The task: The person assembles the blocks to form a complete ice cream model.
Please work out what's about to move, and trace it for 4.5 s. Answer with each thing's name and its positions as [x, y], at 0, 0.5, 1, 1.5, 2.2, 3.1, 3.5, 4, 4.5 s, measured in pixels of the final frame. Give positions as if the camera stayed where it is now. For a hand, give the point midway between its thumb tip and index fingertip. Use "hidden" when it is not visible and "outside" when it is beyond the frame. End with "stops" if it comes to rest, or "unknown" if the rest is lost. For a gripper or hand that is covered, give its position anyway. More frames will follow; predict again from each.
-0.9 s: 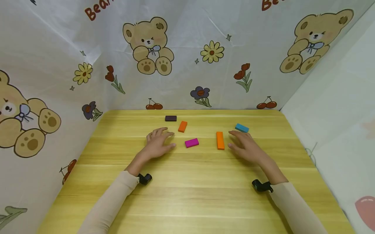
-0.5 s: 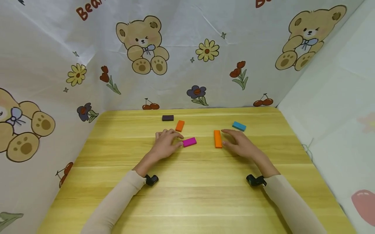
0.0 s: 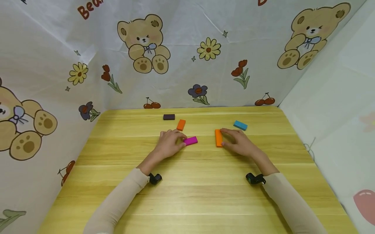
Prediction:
long orange block: [219, 138] [218, 138] [218, 139] [216, 143] [211, 148] [207, 152] stops
magenta block: [190, 140] [190, 141] [190, 140] [191, 138] [195, 136] [203, 134] stops
left hand: [189, 142] [189, 142] [190, 142] [191, 140] [194, 137] [203, 133] stops

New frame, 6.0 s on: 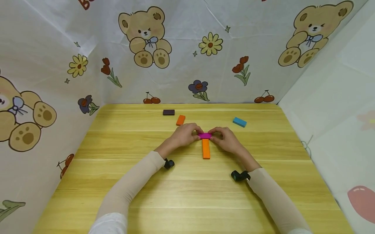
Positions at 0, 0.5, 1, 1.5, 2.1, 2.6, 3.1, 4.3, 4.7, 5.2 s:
short orange block: [180, 120] [180, 120] [180, 120] [181, 120] [181, 119] [182, 119] [183, 119] [190, 119] [195, 120] [201, 120]
left hand: [204, 136] [204, 136] [204, 136] [193, 125] [182, 120] [183, 120] [183, 119] [189, 118] [194, 118] [200, 119]
right hand: [212, 136] [210, 139] [209, 144] stops

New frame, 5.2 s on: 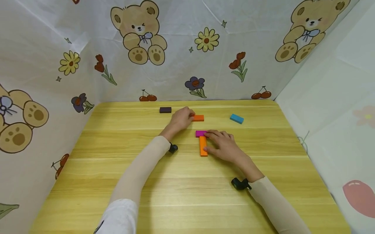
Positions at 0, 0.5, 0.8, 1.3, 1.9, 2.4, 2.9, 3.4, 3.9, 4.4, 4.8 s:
short orange block: [198, 118] [201, 119] [201, 118] [202, 120] [202, 124] [202, 126] stops
left hand: [197, 117] [200, 117] [201, 117] [201, 120] [201, 123] [201, 126] [201, 127] [201, 128] [201, 128] [186, 118] [169, 107]

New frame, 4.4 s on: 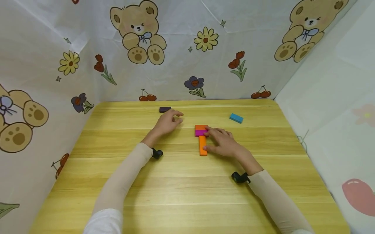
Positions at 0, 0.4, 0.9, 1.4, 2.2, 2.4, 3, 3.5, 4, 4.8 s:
dark purple block: [165, 109] [165, 109] [165, 110] [166, 109] [174, 110] [176, 111] [181, 112] [186, 113] [191, 115] [197, 117]
left hand: [185, 117] [169, 106] [165, 106] [165, 107] [174, 109] [176, 109] [181, 111] [186, 112] [190, 114] [197, 117]

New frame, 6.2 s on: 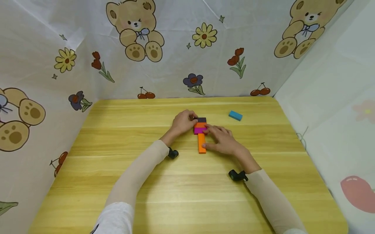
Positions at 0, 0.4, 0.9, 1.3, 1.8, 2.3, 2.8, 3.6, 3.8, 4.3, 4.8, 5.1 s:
light blue block: [236, 115] [236, 115] [236, 115] [236, 115] [236, 115] [235, 115] [235, 115] [233, 115] [233, 115] [230, 113] [223, 110] [222, 109]
left hand: [200, 120] [201, 123] [205, 132] stops
right hand: [205, 137] [205, 137] [205, 137] [205, 138] [223, 126] [244, 116] [244, 116] [242, 115] [242, 114] [238, 112] [232, 108] [231, 107]

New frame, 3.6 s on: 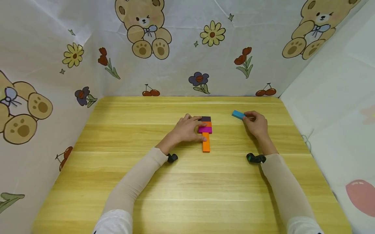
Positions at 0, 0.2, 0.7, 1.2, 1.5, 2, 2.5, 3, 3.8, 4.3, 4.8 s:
light blue block: [238, 115] [238, 115] [235, 113] [229, 109] [227, 108] [224, 107] [220, 107] [217, 107] [208, 107] [204, 106] [204, 106]
right hand: [247, 115] [247, 114] [244, 112] [237, 108] [236, 107] [233, 106] [229, 105] [225, 105] [216, 105] [212, 105] [212, 105]

